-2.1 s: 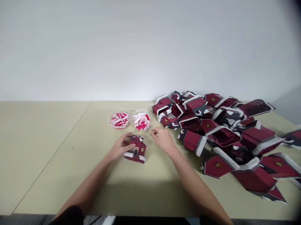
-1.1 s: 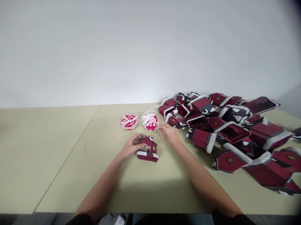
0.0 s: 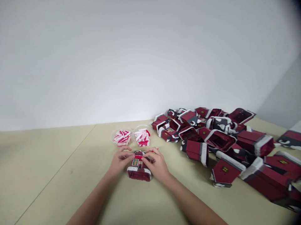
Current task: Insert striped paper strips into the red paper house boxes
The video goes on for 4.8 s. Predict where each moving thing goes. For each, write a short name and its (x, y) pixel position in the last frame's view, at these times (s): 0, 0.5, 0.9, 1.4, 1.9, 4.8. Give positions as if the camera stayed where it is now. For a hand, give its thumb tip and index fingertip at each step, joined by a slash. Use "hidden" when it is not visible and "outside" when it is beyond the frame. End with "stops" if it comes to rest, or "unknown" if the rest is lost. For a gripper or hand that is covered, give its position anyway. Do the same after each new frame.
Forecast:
left hand: (135, 157)/(134, 157) (132, 156)/(135, 156) (132, 156)/(133, 159) (129, 155)/(134, 156) (138, 158)/(137, 159) (203, 164)/(204, 142)
right hand: (144, 158)/(142, 158) (148, 159)/(142, 158) (150, 160)/(140, 159) (152, 160)/(141, 155) (148, 156)/(150, 166) (155, 158)/(152, 152)

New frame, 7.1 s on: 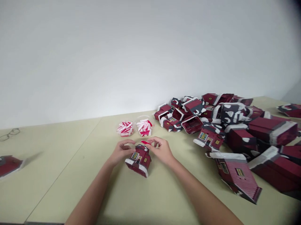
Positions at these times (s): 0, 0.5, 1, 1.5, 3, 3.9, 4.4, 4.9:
red and white striped paper strip: (145, 142) (141, 151) stops
left hand: (136, 150)/(135, 143) (136, 151)/(137, 149) stops
right hand: (147, 145)/(147, 142) (140, 154)/(140, 152) (142, 153)/(140, 151) (144, 151)/(141, 150) (144, 151)/(140, 145) (143, 152)/(139, 143) stops

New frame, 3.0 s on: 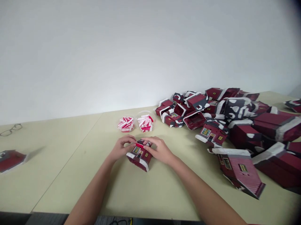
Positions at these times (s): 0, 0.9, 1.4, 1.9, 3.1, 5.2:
small red paper house box: (141, 156) (141, 155) (141, 154) (141, 155) (141, 154) (64, 141)
left hand: (136, 145)/(136, 145) (136, 145)/(137, 144) (136, 144)/(137, 144) (136, 145)/(137, 144) (136, 144)/(137, 144) (73, 138)/(65, 140)
right hand: (145, 146)/(140, 140) (144, 147)/(140, 138) (144, 146)/(140, 138) (145, 146)/(141, 137) (144, 147)/(139, 141) (171, 131)/(171, 124)

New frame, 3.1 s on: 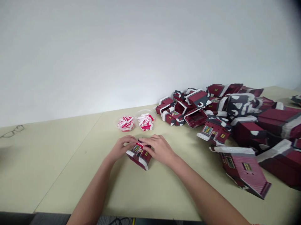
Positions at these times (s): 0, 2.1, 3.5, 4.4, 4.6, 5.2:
small red paper house box: (141, 154) (63, 142) (61, 145) stops
small red paper house box: (173, 117) (173, 117) (173, 117) (151, 151) stops
red and white striped paper strip: hidden hidden hidden (150, 126) (149, 130) (140, 136)
left hand: (136, 143)/(137, 143) (72, 139)/(65, 140) (137, 146)/(139, 135) (146, 154)/(147, 143) (141, 145)/(143, 139) (142, 140)/(142, 137)
right hand: (144, 146)/(139, 141) (172, 129)/(171, 122) (156, 135)/(156, 137) (151, 126)/(151, 126) (152, 130)/(152, 131) (147, 139)/(143, 136)

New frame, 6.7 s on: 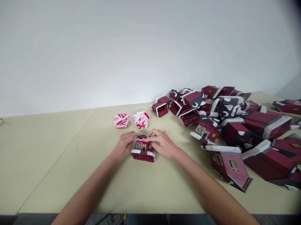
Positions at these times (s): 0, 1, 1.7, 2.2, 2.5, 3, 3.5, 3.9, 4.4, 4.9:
small red paper house box: (143, 149) hidden (36, 133) (36, 133) (36, 133) (36, 133) hidden hidden hidden hidden
small red paper house box: (190, 117) (190, 117) (183, 121) (167, 124) (166, 129) (145, 136) (143, 139) (142, 147) (141, 148) (144, 151)
red and white striped paper strip: hidden hidden hidden hidden hidden hidden hidden (139, 124) (140, 130) (143, 136)
right hand: (152, 142)/(143, 142) (162, 132)/(162, 125) (168, 129)/(171, 128) (165, 127)/(159, 121) (166, 125)/(162, 121) (156, 139)/(155, 124) (155, 128)/(151, 125) (144, 129)/(139, 127) (141, 132)/(139, 128) (143, 137)/(139, 129)

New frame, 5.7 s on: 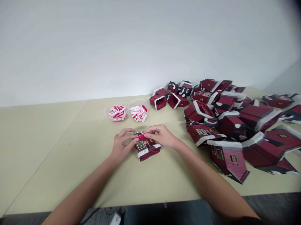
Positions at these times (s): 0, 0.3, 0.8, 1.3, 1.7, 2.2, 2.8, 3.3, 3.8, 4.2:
small red paper house box: (147, 146) (147, 146) (148, 146) (147, 146) (138, 142) (45, 141) (13, 150) hidden hidden hidden
small red paper house box: (198, 111) (198, 111) (198, 111) (198, 111) (198, 111) (198, 111) (197, 110) (160, 114) (136, 137) (136, 139)
left hand: (138, 139)/(138, 138) (137, 140)/(137, 138) (136, 142)/(136, 143) (138, 144)/(137, 141) (142, 151)/(144, 141) (71, 126)/(39, 124) (94, 125)/(75, 118) (119, 129)/(114, 118) (120, 128)/(122, 125) (126, 133)/(126, 128)
right hand: (145, 136)/(143, 136) (144, 137)/(143, 137) (145, 139)/(144, 140) (144, 139)/(144, 140) (149, 133)/(145, 123) (163, 117)/(164, 113) (190, 115)/(191, 103) (164, 121)/(157, 113) (141, 154)/(136, 148) (144, 161)/(144, 147)

